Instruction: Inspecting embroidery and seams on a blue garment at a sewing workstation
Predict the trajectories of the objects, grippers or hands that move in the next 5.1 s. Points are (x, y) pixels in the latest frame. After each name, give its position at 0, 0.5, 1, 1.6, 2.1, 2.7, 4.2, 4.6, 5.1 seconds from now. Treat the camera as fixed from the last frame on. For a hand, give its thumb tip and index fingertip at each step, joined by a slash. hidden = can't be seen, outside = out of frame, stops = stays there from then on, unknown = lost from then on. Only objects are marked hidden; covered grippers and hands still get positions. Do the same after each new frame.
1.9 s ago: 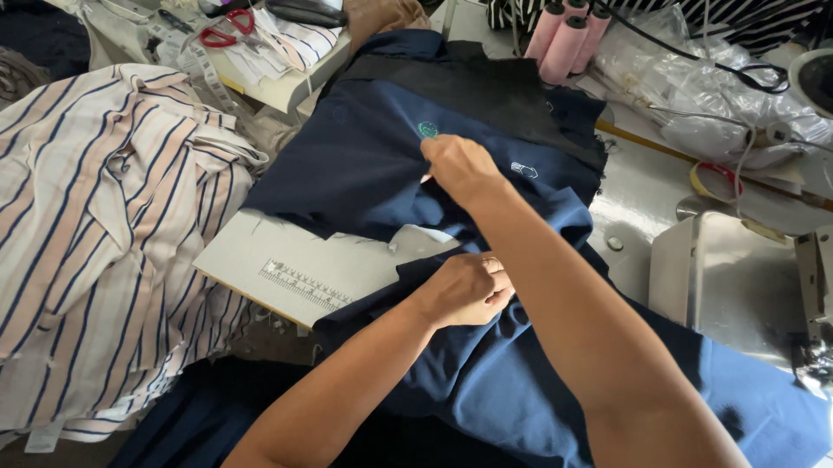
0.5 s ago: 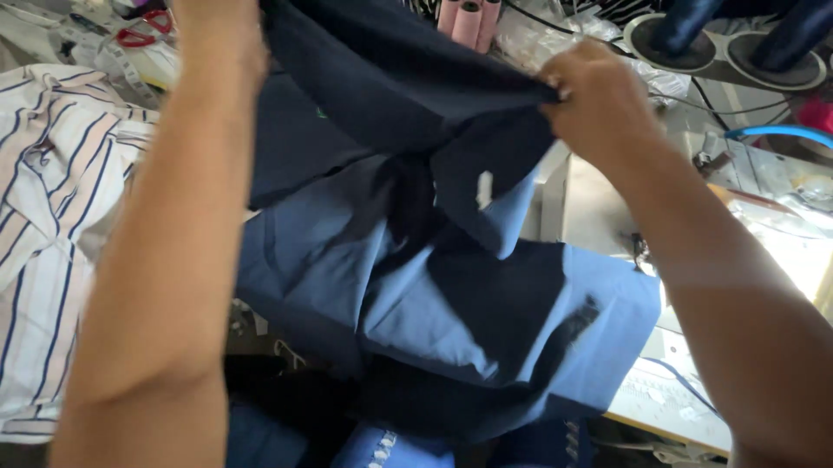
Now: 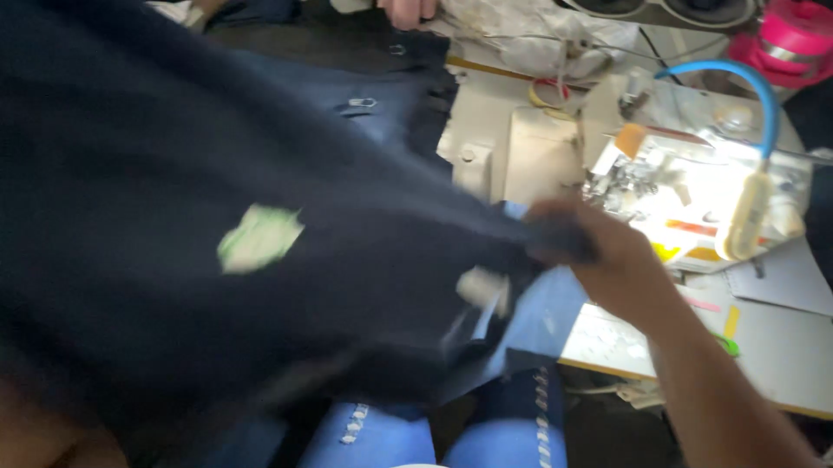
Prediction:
navy fabric panel with green and white embroidery: (260, 221) (382, 260) (384, 239) (386, 237) (404, 234) (407, 236) (410, 236) (419, 229) (420, 228)
plain navy garment back panel: (536, 319) (536, 319) (566, 225) hidden hidden hidden hidden hidden hidden
right hand: (548, 255)/(539, 219) (592, 275)/(580, 284) (576, 318)/(581, 302) (572, 283)/(585, 287) (587, 277)/(589, 264) (584, 279)/(588, 273) (583, 269)/(599, 226) (586, 265)/(612, 233) (585, 263)/(609, 237)

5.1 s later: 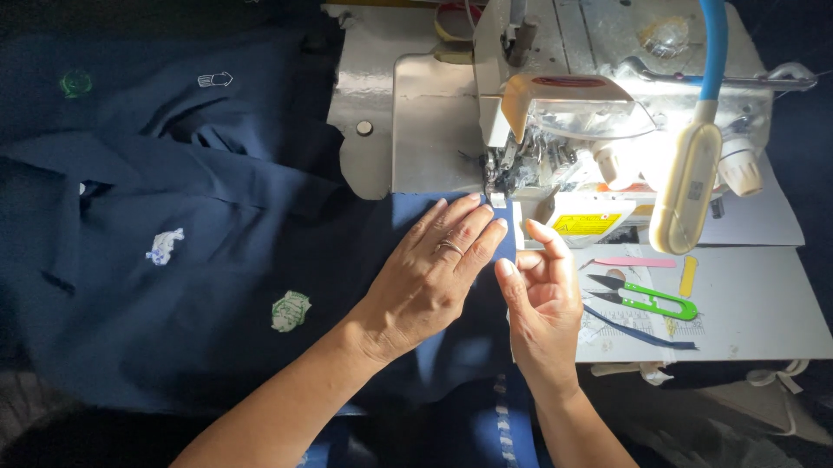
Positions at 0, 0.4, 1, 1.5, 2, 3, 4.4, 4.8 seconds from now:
navy fabric panel with green and white embroidery: (258, 283) (259, 277) (256, 285) (256, 304) (264, 308) (260, 309) (261, 328) (266, 331)
left hand: (479, 249)/(501, 224) (486, 245)/(501, 223) (480, 307)/(487, 284) (470, 402)/(481, 387) (465, 441)/(475, 435) (471, 444)/(489, 429) (478, 459)/(500, 433) (485, 425)/(504, 405)
right hand: (504, 265)/(532, 225) (505, 261)/(539, 229) (531, 288)/(515, 271) (529, 378)/(486, 350) (487, 392)/(482, 381) (494, 429)/(491, 432) (510, 434)/(502, 434) (511, 461)/(506, 465)

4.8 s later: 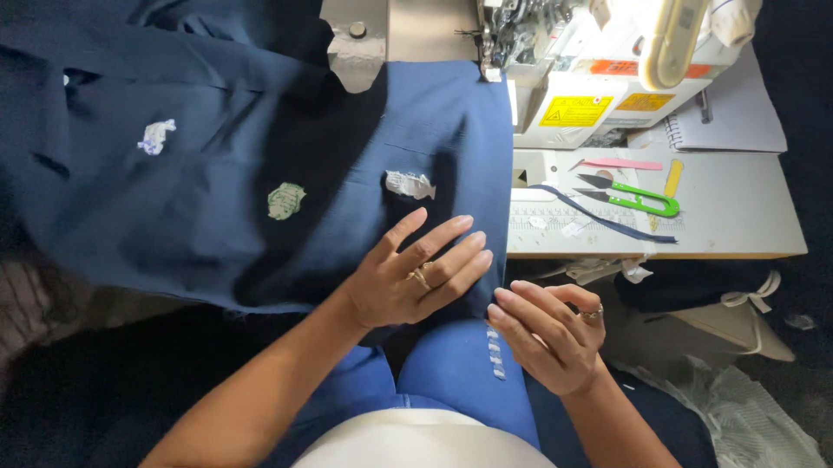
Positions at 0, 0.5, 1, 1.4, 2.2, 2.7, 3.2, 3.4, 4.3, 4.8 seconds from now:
navy fabric panel with green and white embroidery: (260, 179) (270, 166) (268, 139) (267, 130) (276, 97) (282, 71) (277, 53) (282, 53) (243, 140) (255, 70)
plain navy garment back panel: hidden hidden hidden hidden hidden hidden hidden hidden (425, 207) (302, 235)
left hand: (472, 274)/(490, 256) (464, 274)/(484, 255) (453, 270)/(474, 257) (448, 257)/(465, 247) (463, 180)/(481, 171) (472, 135)/(484, 138) (472, 115)/(481, 102) (477, 111)/(477, 90) (265, 203)/(243, 182) outside
right hand: (495, 312)/(490, 313) (489, 314)/(487, 311) (486, 312)/(474, 306) (486, 309)/(470, 305) (502, 230)/(484, 225) (513, 174)/(496, 166) (520, 109)/(503, 109) (509, 103)/(504, 94) (446, 238)/(449, 238) (389, 255)/(417, 178)

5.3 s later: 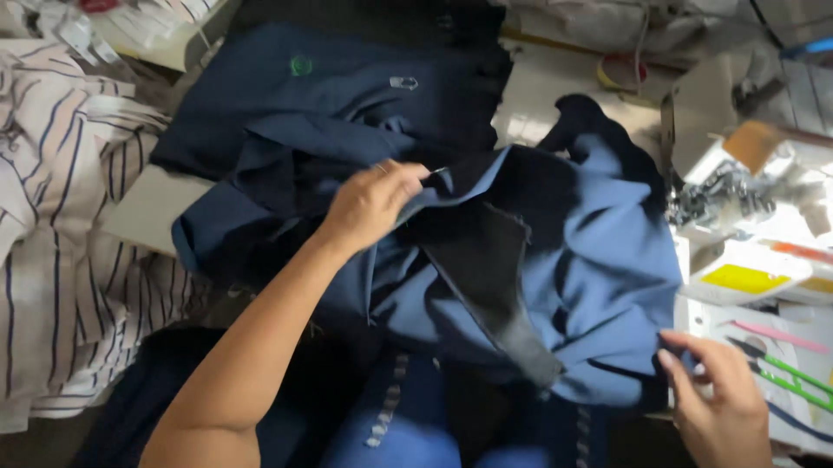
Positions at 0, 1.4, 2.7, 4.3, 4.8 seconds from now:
navy fabric panel with green and white embroidery: (436, 195) (376, 178) stops
plain navy garment back panel: (521, 319) (507, 300) (543, 293) stops
navy fabric panel with green and white embroidery: (319, 85) (323, 101) (328, 105) (319, 177) (409, 266)
left hand: (414, 187)/(422, 175) (364, 152)/(356, 136) (310, 124)/(310, 125) unknown
right hand: (671, 352)/(677, 333) (452, 278)/(453, 249) (368, 216)/(369, 167) (766, 207)/(740, 151) (739, 394)/(715, 382)

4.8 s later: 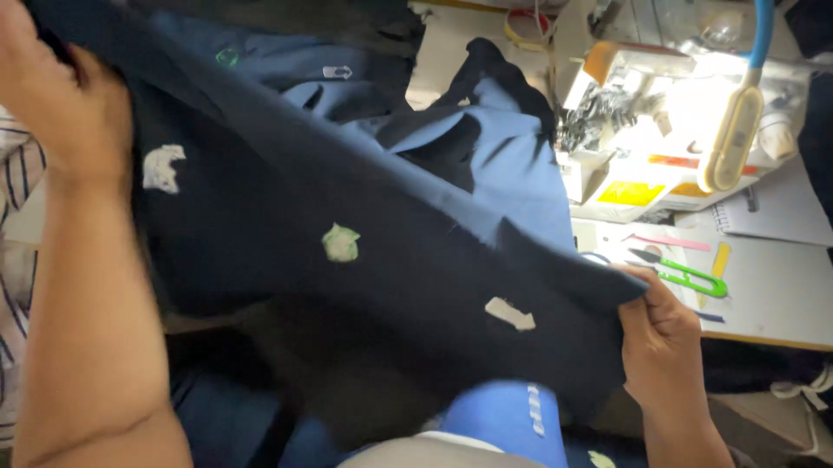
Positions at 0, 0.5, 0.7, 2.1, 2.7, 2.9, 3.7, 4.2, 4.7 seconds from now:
navy fabric panel with green and white embroidery: (345, 234) (174, 144) outside hidden hidden hidden hidden hidden hidden
navy fabric panel with orange embroidery: hidden hidden hidden outside outside outside outside (525, 399) (456, 430)
right hand: (621, 288)/(603, 282) (428, 97)/(439, 90) outside outside outside outside outside/(606, 436) (575, 432)/(576, 415) outside/(455, 418)

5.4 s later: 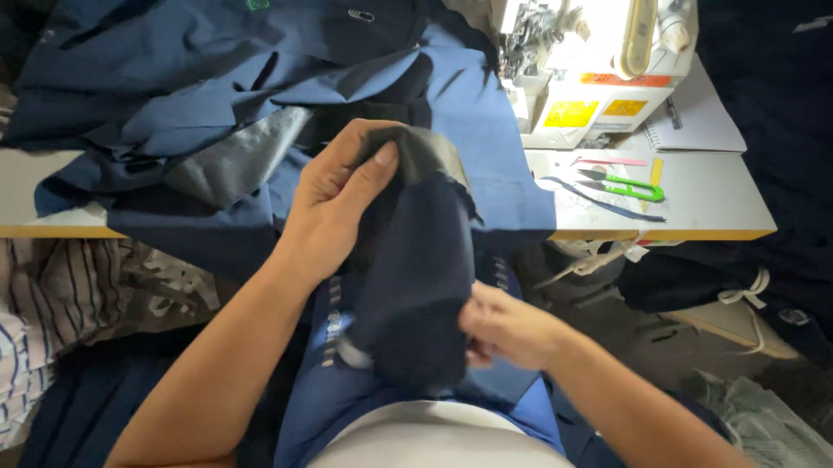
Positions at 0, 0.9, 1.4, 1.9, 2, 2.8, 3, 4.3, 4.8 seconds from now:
plain navy garment back panel: (416, 137) (416, 137) (416, 137) (416, 137) (416, 137) (483, 111) (483, 110) (472, 64) (472, 64)
navy fabric panel with orange embroidery: (410, 273) (518, 292) (370, 173) (343, 148) (342, 147) (336, 126) (336, 124) (331, 118) (331, 120)
left hand: (390, 152)/(408, 143) (402, 359)/(422, 319) unknown
right hand: (460, 317)/(470, 325) (655, 224)/(642, 176) (650, 124)/(646, 89) (533, 193)/(532, 190) (528, 205)/(528, 206) (545, 188)/(559, 162) (540, 200)/(549, 182) (513, 168)/(530, 148) (519, 162)/(535, 147)

